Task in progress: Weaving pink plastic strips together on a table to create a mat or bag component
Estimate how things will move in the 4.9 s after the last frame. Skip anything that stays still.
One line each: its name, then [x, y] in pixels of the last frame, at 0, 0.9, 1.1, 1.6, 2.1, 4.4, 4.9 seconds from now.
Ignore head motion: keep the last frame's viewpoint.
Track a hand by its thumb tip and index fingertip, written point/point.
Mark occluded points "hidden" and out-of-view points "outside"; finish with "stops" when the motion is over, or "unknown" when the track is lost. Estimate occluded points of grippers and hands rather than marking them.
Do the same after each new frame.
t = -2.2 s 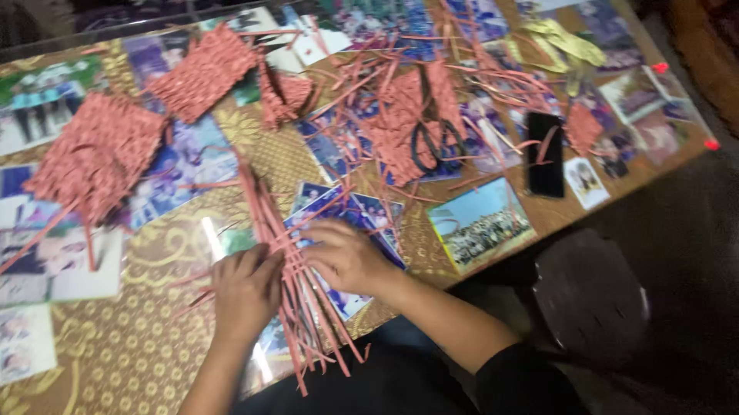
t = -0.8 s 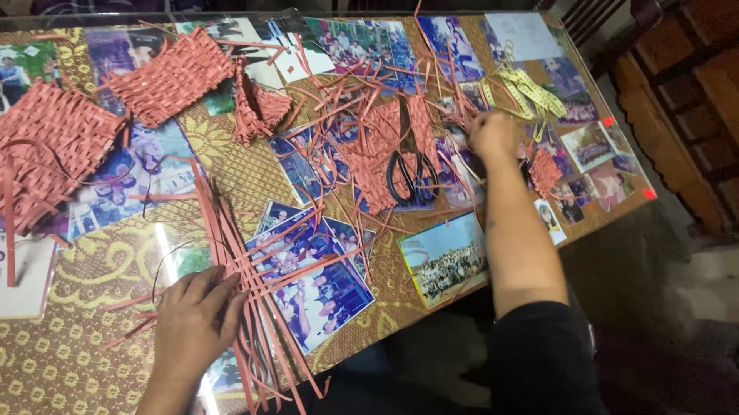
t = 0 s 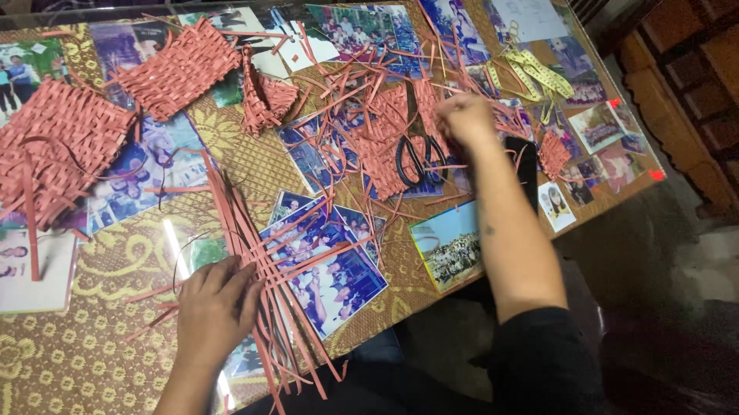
pink plastic strip: [453, 101] [318, 252] [296, 322] [250, 332] [256, 327] hidden hidden
left hand: [262, 287]/[254, 265] [309, 322]/[292, 280] [296, 337]/[307, 319] [248, 329]/[251, 323] [139, 326]/[142, 312] unknown
right hand: [438, 110]/[432, 108] [352, 285]/[349, 276] [302, 334]/[295, 334] [331, 320]/[317, 316] [350, 322]/[341, 319] [473, 96]/[472, 100] [487, 64]/[488, 64]

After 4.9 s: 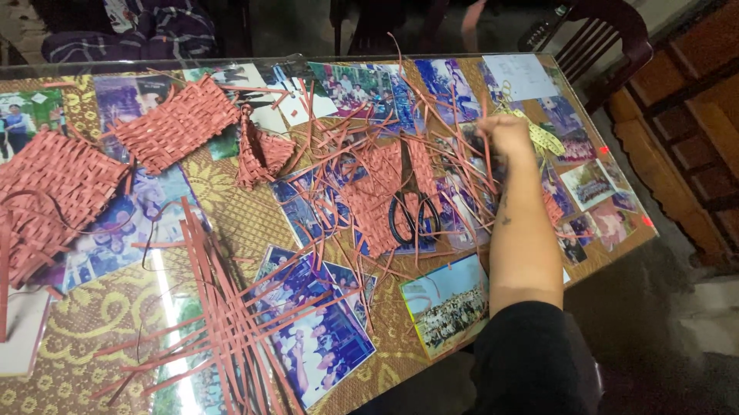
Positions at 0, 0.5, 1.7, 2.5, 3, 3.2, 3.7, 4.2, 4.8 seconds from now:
pink plastic strip: [485, 124] [376, 208] [308, 349] [321, 339] [319, 339] [322, 340] [286, 343] [291, 342] [386, 414]
right hand: [477, 126]/[477, 125] [365, 209]/[362, 210] [301, 352]/[298, 346] [316, 339]/[310, 340] [294, 341]/[288, 344] [298, 342]/[293, 345] [285, 348]/[284, 344] [289, 354]/[286, 358] [287, 346]/[282, 351]

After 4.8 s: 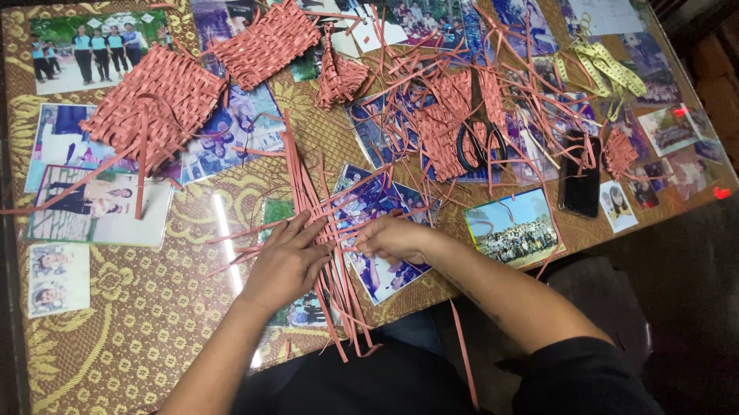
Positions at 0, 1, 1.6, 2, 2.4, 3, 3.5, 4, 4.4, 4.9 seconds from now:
pink plastic strip: [453, 309] [360, 241] [451, 302] [449, 308] [343, 241] [340, 244] [353, 268] [349, 265] [345, 265] [343, 264]
left hand: [330, 260]/[332, 251] [334, 260]/[329, 238] [331, 260]/[333, 241] [330, 261]/[333, 243] [325, 265]/[334, 242] [325, 263]/[333, 241] [327, 264]/[335, 240] [325, 268]/[336, 242] [325, 270]/[336, 243] [318, 276]/[332, 244]
right hand: [363, 246]/[358, 251] [359, 244]/[357, 244] [357, 243]/[354, 250] [352, 249]/[347, 254] [351, 255]/[349, 250] [353, 263]/[350, 257] [352, 268]/[352, 262] [349, 264]/[349, 257] stops

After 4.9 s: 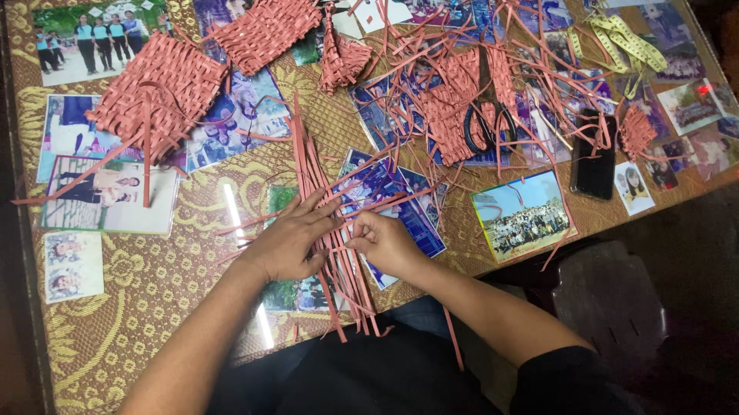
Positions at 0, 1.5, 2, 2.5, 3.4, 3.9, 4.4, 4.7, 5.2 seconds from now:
pink plastic strip: [350, 246] [350, 246] [345, 246] [368, 242] [366, 243] [364, 245] [367, 251] [363, 253] [362, 247]
left hand: [325, 257]/[339, 226] [333, 249]/[341, 227] [335, 248]/[339, 226] [335, 247]/[339, 224] [320, 263]/[344, 218] stops
right hand: [352, 243]/[356, 237] [349, 245]/[354, 240] [342, 246]/[348, 227] [371, 243]/[374, 242] [369, 243]/[367, 242] [365, 249]/[365, 246] [365, 253]/[368, 257] [366, 256]/[366, 256] [367, 249]/[368, 249]

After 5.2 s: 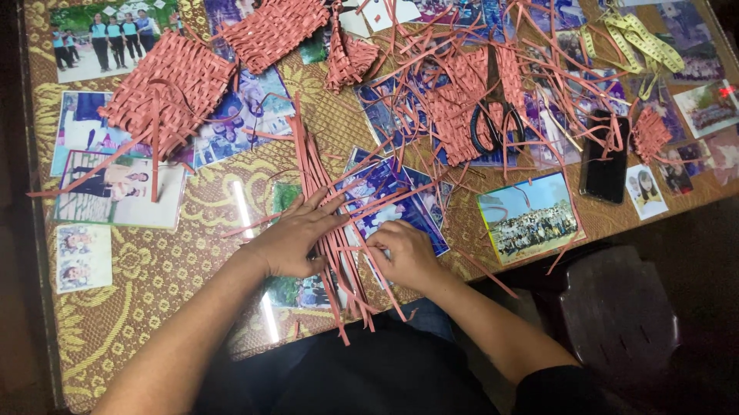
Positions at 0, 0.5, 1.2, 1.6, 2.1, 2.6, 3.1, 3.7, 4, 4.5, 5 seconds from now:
pink plastic strip: [365, 247] [363, 245] [362, 243] [360, 246] [358, 246] [357, 243] [350, 243] [327, 249] [322, 251] [327, 251] [409, 250]
left hand: [323, 264]/[347, 218] [323, 257]/[346, 219] [327, 255]/[346, 218] [327, 255]/[346, 219] [318, 251]/[341, 217] [318, 259]/[317, 250] [319, 259]/[317, 250] [317, 257]/[311, 252] [317, 259]/[311, 255] [329, 279]/[330, 275] [341, 291]/[330, 257]
right hand: [370, 249]/[371, 249] [366, 247]/[367, 247] [366, 245]/[366, 246] [360, 250]/[362, 251] [367, 245]/[358, 249] [361, 241]/[358, 239] [352, 241]/[352, 238] [329, 262]/[323, 249] [326, 253]/[325, 251] [329, 248]/[332, 247] [331, 246]/[333, 246]

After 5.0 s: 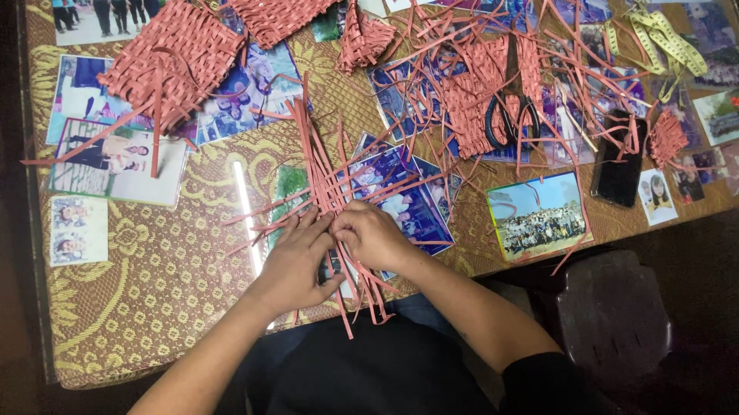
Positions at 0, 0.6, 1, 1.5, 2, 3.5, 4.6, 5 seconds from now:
pink plastic strip: [416, 243] [422, 245] [336, 235] [332, 234] [334, 237] [329, 241] [365, 231] [385, 227]
left hand: [344, 280]/[335, 246] [337, 252]/[328, 255] [343, 276]/[344, 255] [346, 284]/[350, 266] [337, 280]/[341, 270] [331, 250]/[330, 235] [334, 250]/[340, 237] [331, 246]/[340, 237]
right hand: [336, 235]/[339, 234] [338, 234]/[339, 233] [339, 233]/[338, 232] [338, 233]/[338, 233] [335, 235]/[335, 236] [335, 240]/[338, 237] [367, 233]/[371, 229] [400, 231]/[399, 227]

